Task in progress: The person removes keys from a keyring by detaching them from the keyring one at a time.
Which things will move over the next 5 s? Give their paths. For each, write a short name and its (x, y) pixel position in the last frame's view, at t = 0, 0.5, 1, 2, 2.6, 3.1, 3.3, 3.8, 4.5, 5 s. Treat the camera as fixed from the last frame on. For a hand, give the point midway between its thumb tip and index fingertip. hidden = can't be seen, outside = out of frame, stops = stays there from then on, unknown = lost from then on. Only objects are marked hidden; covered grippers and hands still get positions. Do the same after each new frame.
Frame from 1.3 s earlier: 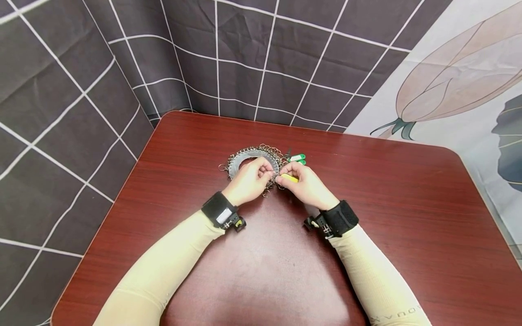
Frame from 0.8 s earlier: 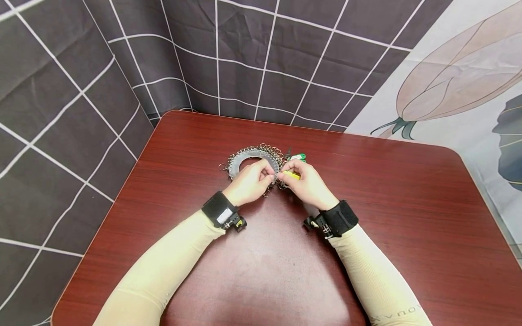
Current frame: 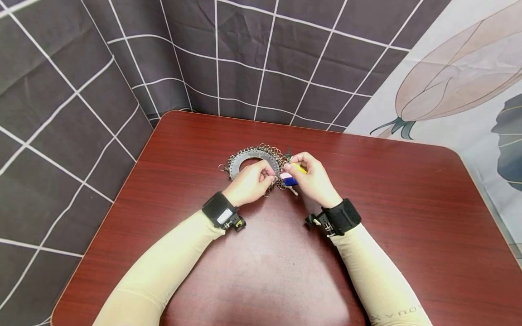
key with yellow tag: (299, 168) (299, 171) (302, 170) (339, 160) (361, 170) (361, 173) (361, 174) (366, 179) stops
right hand: (291, 165) (292, 169) (299, 167) (347, 158) (368, 169) (370, 172) (369, 173) (371, 169) (352, 160) (309, 169)

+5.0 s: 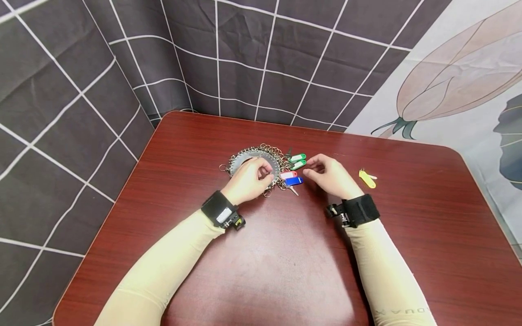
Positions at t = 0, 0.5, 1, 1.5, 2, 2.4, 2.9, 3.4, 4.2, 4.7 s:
key with blue tag: (294, 182) (293, 181) (292, 185) (294, 187) (294, 184) (295, 175) (291, 171) (291, 172) (300, 171) (299, 170)
right hand: (309, 169) (293, 183) (293, 188) (294, 190) (295, 187) (295, 177) (296, 170) stops

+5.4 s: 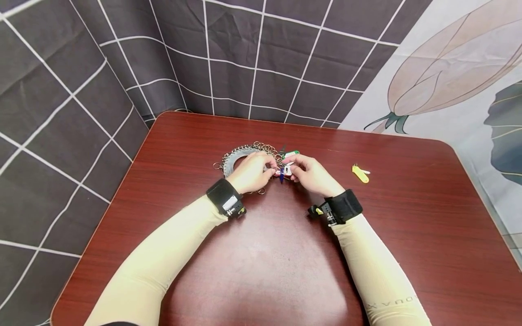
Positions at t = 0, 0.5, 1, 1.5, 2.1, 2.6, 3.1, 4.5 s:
right hand: (291, 166) (279, 173) stops

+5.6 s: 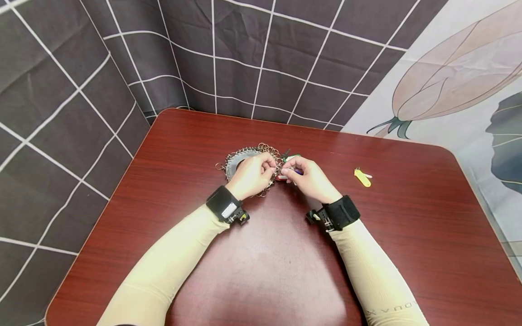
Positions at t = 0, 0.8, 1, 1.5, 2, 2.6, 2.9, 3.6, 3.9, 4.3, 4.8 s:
key with blue tag: (296, 171) (295, 171) (295, 171) (294, 172) (294, 171) (290, 176) stops

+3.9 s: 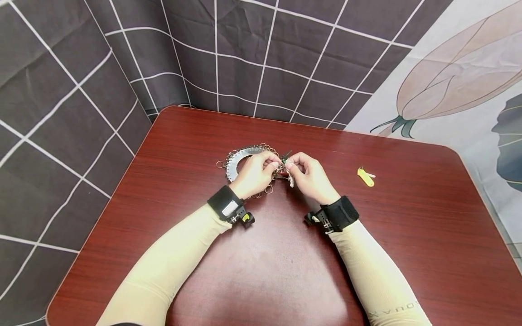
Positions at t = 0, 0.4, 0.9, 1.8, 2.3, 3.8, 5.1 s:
key with blue tag: (291, 178) (292, 179) (292, 178) (295, 171) (295, 172) (299, 168) (298, 169)

